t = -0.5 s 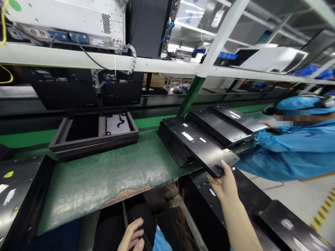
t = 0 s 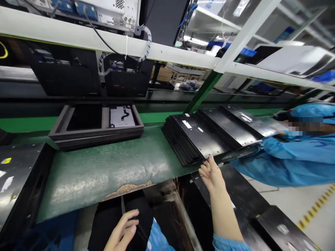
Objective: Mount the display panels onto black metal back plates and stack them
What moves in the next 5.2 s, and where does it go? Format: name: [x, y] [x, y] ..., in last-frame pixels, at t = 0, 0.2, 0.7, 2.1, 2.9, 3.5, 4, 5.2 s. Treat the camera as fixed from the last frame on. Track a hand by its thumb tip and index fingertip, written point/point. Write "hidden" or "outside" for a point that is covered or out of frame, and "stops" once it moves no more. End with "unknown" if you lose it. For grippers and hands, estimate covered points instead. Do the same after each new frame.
black metal plate with yellow stickers: [13, 181] [13, 181] [13, 181] hidden [130, 167] [132, 173] stops
thin metal pry tool: hidden [196, 175] [154, 209] hidden [151, 191] hidden hidden hidden
left hand: [133, 223]/[139, 212] [130, 223]/[135, 211] [22, 235]/outside unknown
right hand: [210, 157]/[208, 164] [208, 153]/[207, 161] [144, 203]/[148, 205] unknown

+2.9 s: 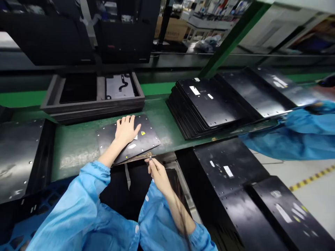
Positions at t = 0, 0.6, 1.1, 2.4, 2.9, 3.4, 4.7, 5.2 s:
black metal plate with yellow stickers: [128, 139] [129, 145] [126, 147] [126, 144] [122, 146] [115, 154] [113, 156] [124, 157]
display panel with flex cable: hidden hidden hidden hidden [139, 155] [212, 152] [78, 89] [78, 89]
thin metal pry tool: [150, 160] hidden hidden hidden hidden hidden [146, 112] hidden
left hand: [138, 126]/[133, 117] [143, 135]/[141, 124] [143, 138]/[141, 125] [130, 151]/[136, 145] [130, 147]/[136, 142] [130, 166]/[137, 161] [100, 168]/[97, 155] [105, 177]/[96, 166]
right hand: [150, 160]/[146, 164] [150, 164]/[147, 169] [150, 165]/[149, 171] [132, 162]/[132, 148] [144, 164]/[134, 161] [215, 169]/[219, 166] [129, 108]/[132, 105] [157, 160]/[158, 156]

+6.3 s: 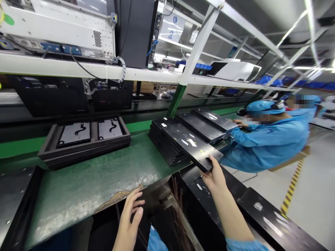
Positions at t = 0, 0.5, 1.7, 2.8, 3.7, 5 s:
black metal plate with yellow stickers: [193, 143] [179, 133] stops
plain black metal plate: [13, 202] [13, 202] outside [127, 181] [126, 172] [125, 178]
thin metal pry tool: hidden [195, 168] [95, 240] hidden [146, 191] hidden
left hand: [140, 206]/[142, 195] [128, 213]/[130, 205] outside/[12, 246] [102, 215]/[113, 196] [131, 159]/[128, 154] [138, 198]/[137, 171]
right hand: [208, 155]/[208, 159] [189, 144]/[189, 153] outside [120, 206]/[118, 212] [146, 189]/[144, 196] [145, 198]/[143, 202]

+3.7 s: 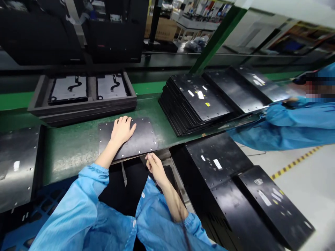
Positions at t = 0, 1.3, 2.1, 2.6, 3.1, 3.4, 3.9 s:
plain black metal plate: [128, 138] [124, 145] [117, 143] [119, 145] [111, 145] [118, 146] [116, 195]
display panel with flex cable: hidden hidden [142, 148] [142, 148] [141, 161] [143, 165] [147, 173]
thin metal pry tool: [148, 156] hidden [135, 158] [130, 174] [148, 180] hidden hidden
left hand: [135, 125]/[131, 120] [140, 161]/[141, 137] [131, 141]/[136, 136] [127, 142]/[135, 137] [130, 140]/[131, 136] [132, 154]/[138, 148] [125, 157]/[134, 150]
right hand: [149, 154]/[146, 160] [147, 162]/[144, 164] [133, 160]/[131, 157] [136, 147]/[134, 147] [148, 154]/[153, 159] unknown

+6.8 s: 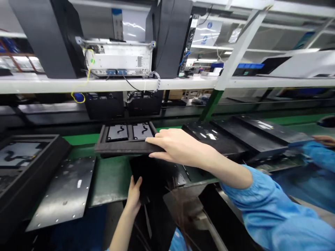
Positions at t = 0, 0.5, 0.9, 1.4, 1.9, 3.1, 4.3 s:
display panel with flex cable: [154, 178] [152, 180] [150, 181] [152, 182] [167, 179] [163, 188] [160, 124]
gray foam tray: [133, 147] [132, 124] [132, 130] stops
right hand: [148, 159]/[152, 144] [130, 137]/[127, 131] [134, 140]/[129, 136] [144, 146]/[141, 136] [175, 173]/[171, 167] [177, 195]/[178, 180] [160, 121]/[162, 120]

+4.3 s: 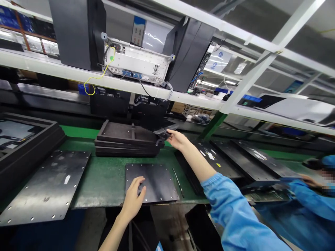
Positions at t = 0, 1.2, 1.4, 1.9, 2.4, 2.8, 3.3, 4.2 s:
display panel with flex cable: [164, 132] [147, 112] [147, 116] [148, 132] stops
left hand: [145, 186]/[146, 179] [145, 189]/[148, 183] [144, 189]/[148, 183] [144, 190]/[148, 184] [145, 189]/[148, 185] [145, 189]/[148, 185] [154, 202]/[156, 183] [157, 204]/[156, 185]
right hand: [165, 129]/[167, 129] [150, 110]/[148, 111] [148, 116]/[147, 116] [146, 131]/[147, 129] [145, 134]/[143, 135] [170, 166]/[168, 167] [183, 212]/[181, 209] [183, 193]/[181, 183]

